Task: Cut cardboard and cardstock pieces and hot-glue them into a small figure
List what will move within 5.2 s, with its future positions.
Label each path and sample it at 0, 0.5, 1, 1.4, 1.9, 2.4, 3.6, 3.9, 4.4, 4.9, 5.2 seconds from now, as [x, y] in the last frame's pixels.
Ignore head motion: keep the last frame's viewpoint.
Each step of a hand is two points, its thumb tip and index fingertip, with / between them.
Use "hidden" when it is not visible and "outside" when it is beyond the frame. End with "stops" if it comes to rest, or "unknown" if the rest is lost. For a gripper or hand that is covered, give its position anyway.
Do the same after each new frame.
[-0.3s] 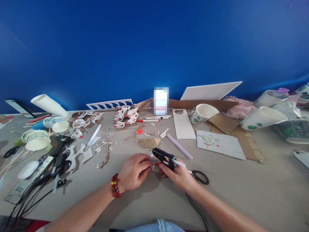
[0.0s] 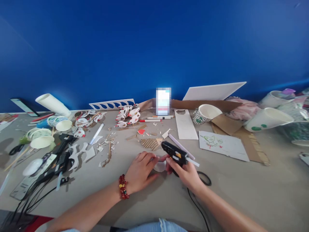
black hot glue gun: [175, 154] [176, 153] [172, 154] [174, 152] [174, 152] [174, 153] [175, 159] [178, 160] [171, 165] stops
tiny white cardstock piece: hidden hidden hidden [154, 155] [154, 156] hidden [160, 163] [151, 159] [149, 157] stops
left hand: [157, 174]/[160, 161] [154, 172]/[158, 161] [157, 175]/[159, 161] [156, 173]/[156, 162] [153, 155]/[155, 156] [152, 156]/[153, 157] [159, 172]/[161, 169] [150, 161]/[151, 158] stops
right hand: [167, 158]/[165, 159] [167, 157]/[167, 157] [163, 164]/[164, 164] [167, 157]/[166, 157] [167, 157]/[165, 158] [166, 159]/[165, 159] [162, 168]/[163, 168] [166, 165]/[166, 170] [165, 171]/[167, 160] stops

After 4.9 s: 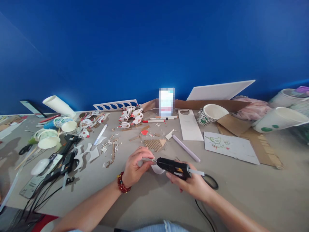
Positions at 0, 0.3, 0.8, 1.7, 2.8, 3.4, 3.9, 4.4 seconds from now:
black hot glue gun: [175, 168] [175, 168] [174, 169] [175, 168] [181, 154] [216, 153] [211, 155] [212, 156]
right hand: [169, 176]/[170, 164] [169, 175]/[171, 163] [169, 176]/[169, 164] [168, 173]/[167, 165] [178, 160]/[180, 158] [221, 160]/[223, 155] [210, 160]/[211, 153] [162, 166]/[163, 167]

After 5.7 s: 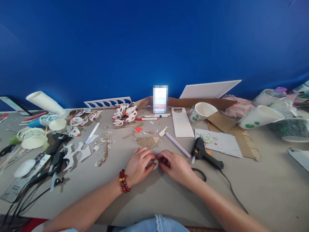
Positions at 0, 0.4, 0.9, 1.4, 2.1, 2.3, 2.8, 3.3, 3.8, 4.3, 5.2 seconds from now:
left hand: [156, 163]/[156, 162] [156, 163]/[156, 162] [156, 162]/[155, 162] [155, 166]/[155, 163] [154, 170]/[154, 166] [154, 169]/[154, 167] [155, 171]/[154, 165] [150, 166]/[154, 152] [148, 165]/[152, 152] [151, 164]/[152, 155] [137, 160]/[137, 160]
right hand: [164, 163]/[159, 162] [163, 165]/[159, 162] [162, 165]/[158, 165] [162, 165]/[158, 165] [163, 165]/[157, 165] [163, 165]/[157, 165] [164, 166]/[158, 165] [163, 159]/[160, 155] [159, 160]/[159, 158] [162, 160]/[157, 156] [160, 163]/[154, 158]

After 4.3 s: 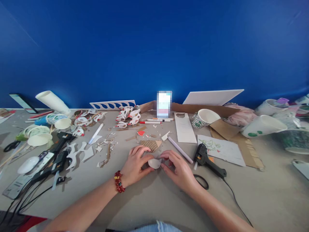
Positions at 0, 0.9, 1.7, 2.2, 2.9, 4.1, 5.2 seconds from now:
small thin brown cardboard strip: hidden [139, 162] [149, 161] [156, 164] [156, 166] stops
left hand: [154, 167]/[154, 159] [139, 163]/[139, 163] [147, 160]/[148, 161] [154, 165]/[155, 165] stops
right hand: [164, 164]/[160, 160] [162, 167]/[157, 162] [161, 167]/[158, 161] [161, 165]/[161, 168] [166, 162]/[162, 161] [163, 167]/[158, 166] [163, 167]/[160, 167]

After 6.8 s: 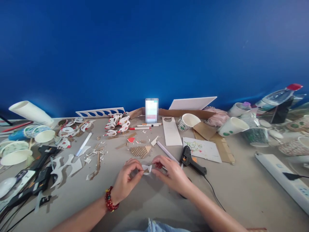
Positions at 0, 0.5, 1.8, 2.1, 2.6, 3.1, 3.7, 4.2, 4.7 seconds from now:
black hot glue gun: [188, 159] [189, 159] [163, 162] stops
small thin brown cardboard strip: [146, 171] [144, 167] [144, 155] stops
left hand: [143, 170]/[142, 174] [140, 165]/[139, 171] [141, 153]/[140, 159] [142, 155]/[141, 160] [142, 154]/[140, 161] [141, 154]/[140, 161] [139, 154]/[139, 160] [139, 154]/[138, 160] [141, 156]/[140, 162]
right hand: [155, 170]/[154, 166] [194, 168]/[196, 162] [164, 169]/[163, 172] stops

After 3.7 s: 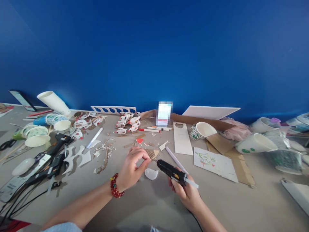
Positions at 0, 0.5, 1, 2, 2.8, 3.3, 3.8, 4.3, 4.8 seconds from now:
black hot glue gun: [172, 173] [174, 174] [173, 173] [173, 173] [197, 172] [201, 178] [203, 181] stops
small thin brown cardboard strip: [153, 160] [152, 160] [153, 161] [153, 161] [150, 158] [152, 162] [160, 174] [160, 177] [155, 175]
left hand: [149, 158]/[148, 164] [149, 157]/[147, 163] [150, 160]/[148, 166] [149, 158]/[147, 164] [147, 155]/[146, 159] [150, 160]/[150, 164] [159, 173]/[155, 178] [158, 176]/[156, 181] [153, 175]/[155, 174]
right hand: [171, 179]/[172, 182] [173, 180]/[172, 182] [172, 178]/[171, 183] [173, 178]/[172, 181] [199, 181]/[199, 172] [205, 186]/[207, 177] [175, 177]/[170, 178] [167, 177]/[164, 179] [159, 176]/[162, 179]

